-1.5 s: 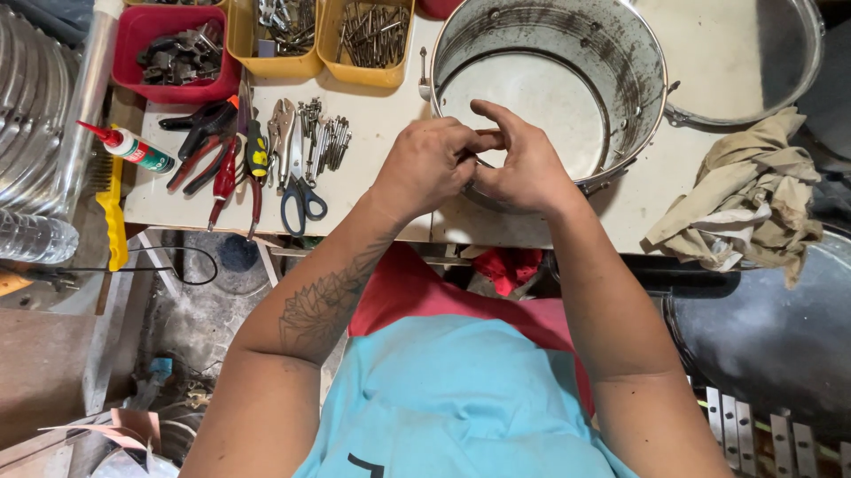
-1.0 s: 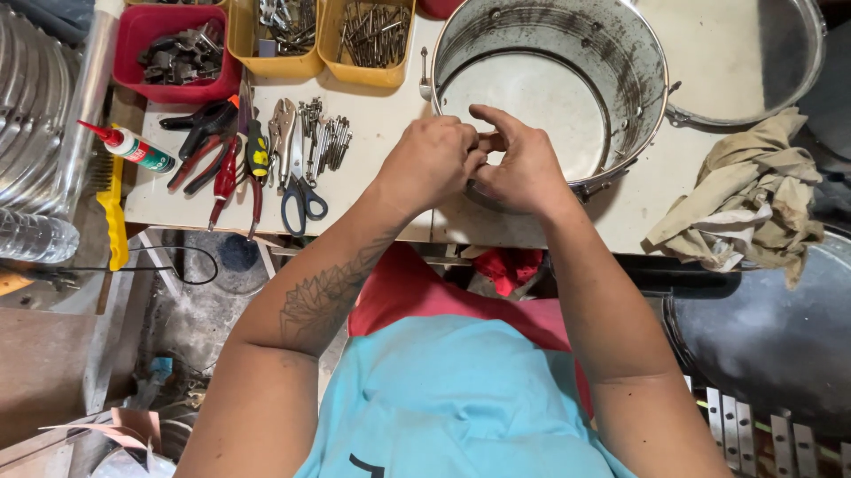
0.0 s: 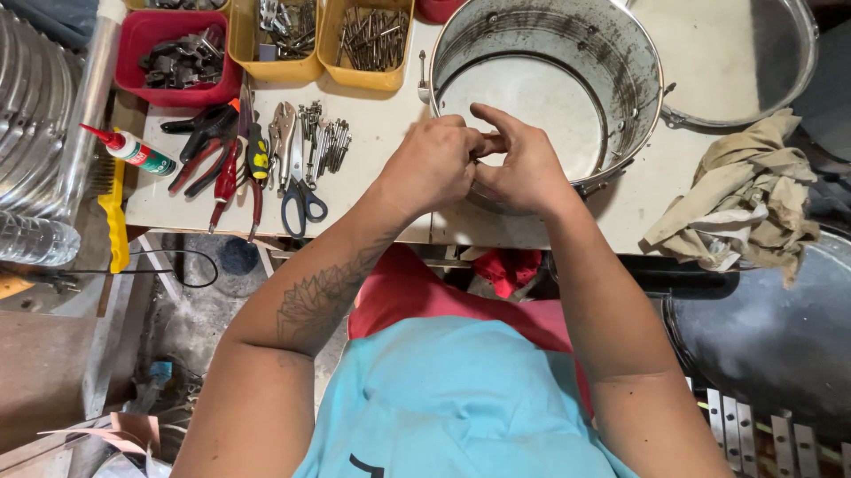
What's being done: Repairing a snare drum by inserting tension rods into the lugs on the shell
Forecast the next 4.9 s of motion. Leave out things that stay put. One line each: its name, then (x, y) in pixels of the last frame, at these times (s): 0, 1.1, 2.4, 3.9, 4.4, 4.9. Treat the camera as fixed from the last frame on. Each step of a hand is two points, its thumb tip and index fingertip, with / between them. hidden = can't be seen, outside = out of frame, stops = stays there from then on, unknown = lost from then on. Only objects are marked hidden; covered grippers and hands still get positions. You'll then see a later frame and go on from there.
left hand: (476, 161)/(471, 154) (479, 154)/(468, 157) (474, 153)/(458, 156) (311, 131)/(313, 126) (323, 125)/(327, 119) (332, 140)/(346, 122)
right hand: (464, 168)/(472, 109) (475, 167)/(472, 112) (470, 171)/(465, 115) (481, 150)/(483, 117) stops

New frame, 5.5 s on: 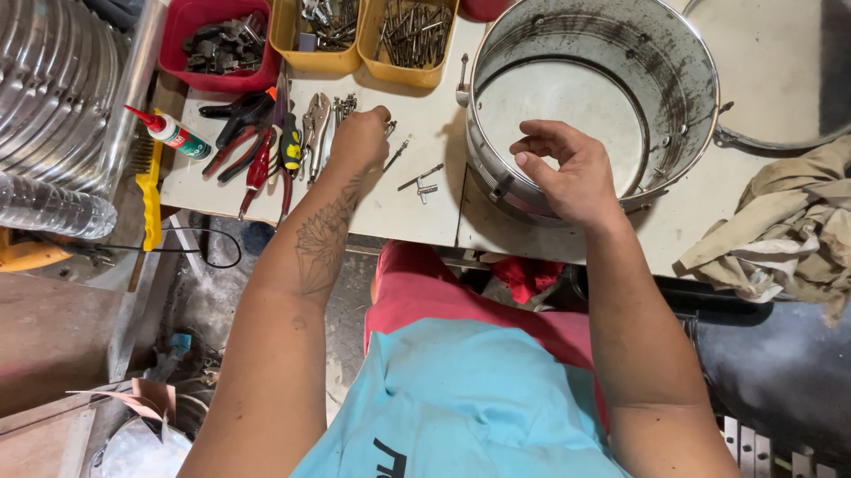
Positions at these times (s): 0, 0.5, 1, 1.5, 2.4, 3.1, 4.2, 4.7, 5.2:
steel tension rod: (396, 154) (408, 171) stops
steel tension rod: hidden (427, 124) (505, 160) (517, 172) (506, 163) hidden (415, 168) stops
steel tension rod: hidden hidden hidden hidden hidden hidden (410, 158) (409, 156) (429, 145)
left hand: (382, 142)/(388, 126) (425, 114)/(430, 70) (501, 158)/(514, 141) (508, 171)/(520, 156) (501, 162)/(501, 149) (505, 170)/(508, 162) (406, 141)/(419, 135) (405, 138)/(423, 138) (436, 119)/(441, 105)
right hand: (517, 159)/(522, 127) (520, 155)/(521, 131) (515, 172)/(523, 120) (519, 176)/(522, 118) (504, 190)/(509, 130) (548, 151)/(549, 110) (545, 150)/(540, 118) (543, 150)/(539, 117) (533, 159)/(531, 121)

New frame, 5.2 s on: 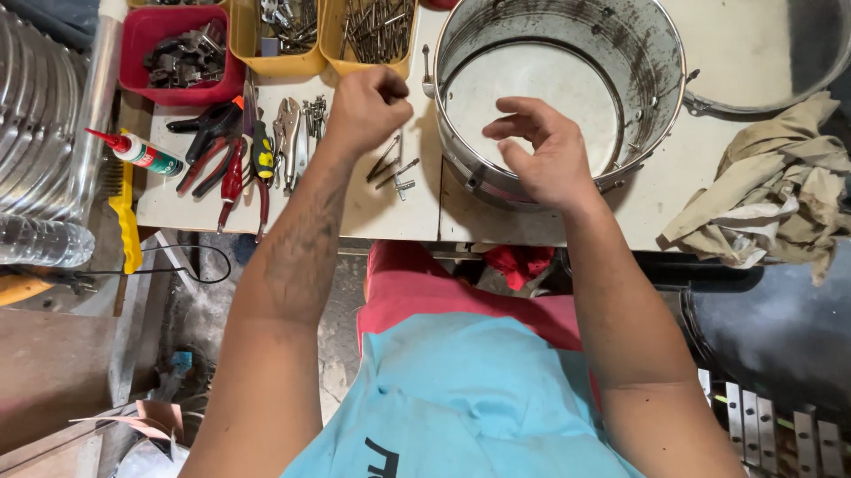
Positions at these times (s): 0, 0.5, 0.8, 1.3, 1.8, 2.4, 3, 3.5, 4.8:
steel tension rod: (400, 141) (462, 155) (462, 158) (464, 161) (474, 164) hidden hidden hidden hidden
left hand: (404, 114)/(408, 99) (471, 150)/(478, 139) (475, 155)/(481, 146) (480, 159)/(485, 149) (489, 163)/(499, 148) (490, 168)/(494, 160) (492, 169)/(488, 161) (490, 162)/(490, 158) (481, 160)/(470, 156)
right hand: (503, 145)/(498, 107) (474, 170)/(472, 117) (471, 172)/(477, 112) (473, 173)/(477, 115) (481, 174)/(480, 112) (480, 176)/(478, 112) (478, 176)/(480, 111) (478, 173)/(484, 106) (477, 175)/(473, 119)

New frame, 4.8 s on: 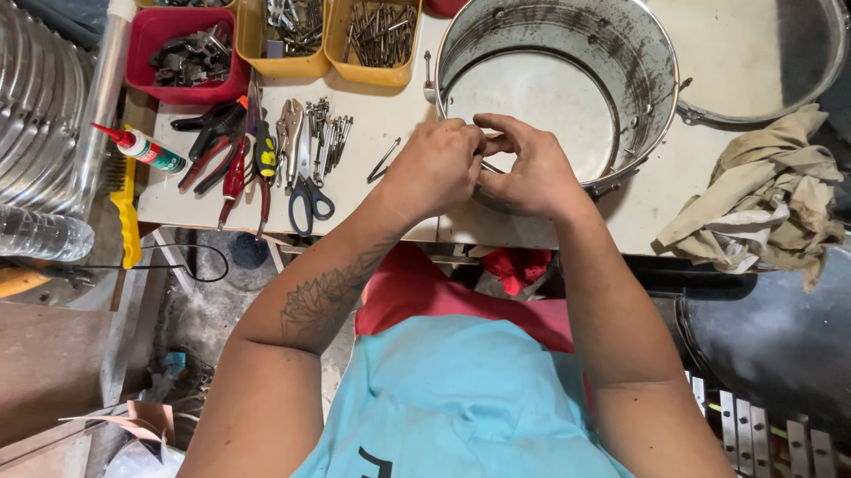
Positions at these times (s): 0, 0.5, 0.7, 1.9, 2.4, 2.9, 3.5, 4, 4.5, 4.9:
left hand: (481, 161)/(470, 157) (436, 107)/(441, 98) (395, 101)/(395, 88) (382, 145)/(383, 137) (421, 153)/(417, 135) (473, 160)/(483, 144) (482, 168)/(483, 158) (484, 164)/(478, 157) (482, 161)/(468, 159) (486, 161)/(470, 161)
right hand: (477, 175)/(474, 121) (472, 159)/(497, 100) (482, 151)/(493, 106) (479, 150)/(490, 115) (482, 150)/(491, 115) (480, 171)/(482, 114) (475, 175)/(476, 121) (484, 174)/(478, 117) (485, 171)/(476, 126) (482, 173)/(473, 124)

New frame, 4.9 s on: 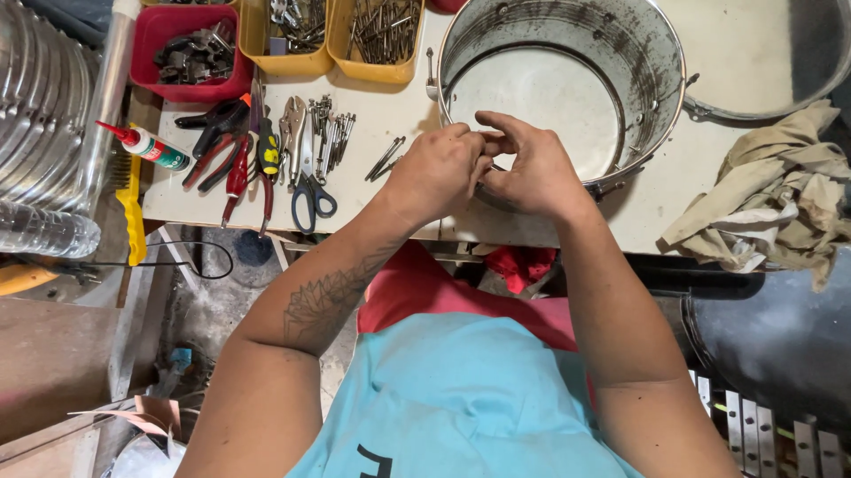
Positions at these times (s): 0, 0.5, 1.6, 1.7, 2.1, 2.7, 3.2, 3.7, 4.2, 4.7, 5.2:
steel tension rod: hidden hidden hidden hidden hidden hidden (371, 151) (388, 149) hidden hidden hidden
left hand: (488, 158)/(472, 158) (491, 159)/(474, 151) (421, 120)/(415, 122) (407, 130)/(402, 129) (405, 167)/(403, 156) (340, 144)/(346, 139) (327, 126)/(330, 121) (382, 153)/(383, 142) (457, 165)/(459, 142) (468, 172)/(465, 166) (471, 178)/(468, 165)
right hand: (484, 170)/(475, 121) (487, 172)/(476, 119) (476, 162)/(487, 108) (477, 162)/(487, 109) (479, 165)/(487, 113) (480, 160)/(488, 113) (479, 159)/(486, 113) (481, 159)/(487, 115) (478, 159)/(476, 135) (472, 170)/(471, 154) (471, 171)/(474, 158)

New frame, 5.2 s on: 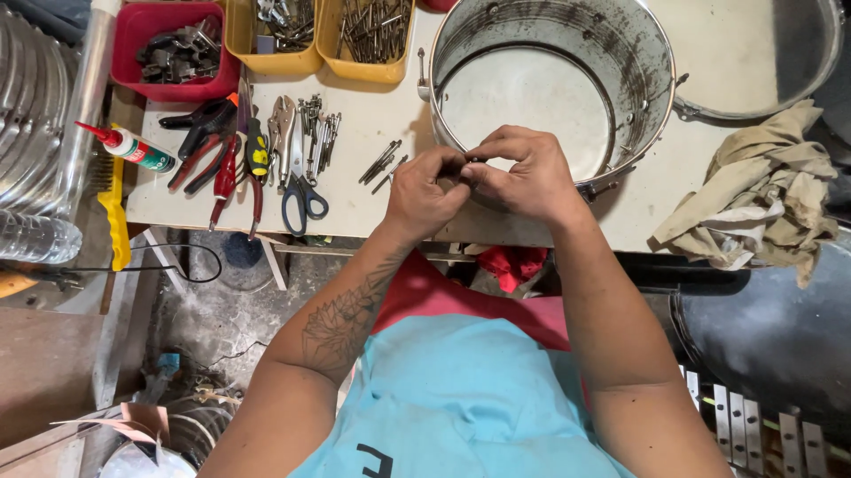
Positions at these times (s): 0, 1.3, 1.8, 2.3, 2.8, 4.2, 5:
steel tension rod: (467, 162) (464, 172) (444, 165) (375, 153) stops
left hand: (464, 177)/(462, 164) (463, 181)/(469, 170) (460, 160)/(451, 156) (349, 148)/(344, 145) (325, 150)/(322, 151) (460, 183)/(467, 170) (463, 186)/(465, 173)
right hand: (464, 170)/(467, 157) (466, 163)/(467, 154) (468, 165)/(471, 131) (475, 158)/(478, 129) (475, 158)/(477, 132) (466, 168)/(461, 152) (463, 172)/(467, 158)

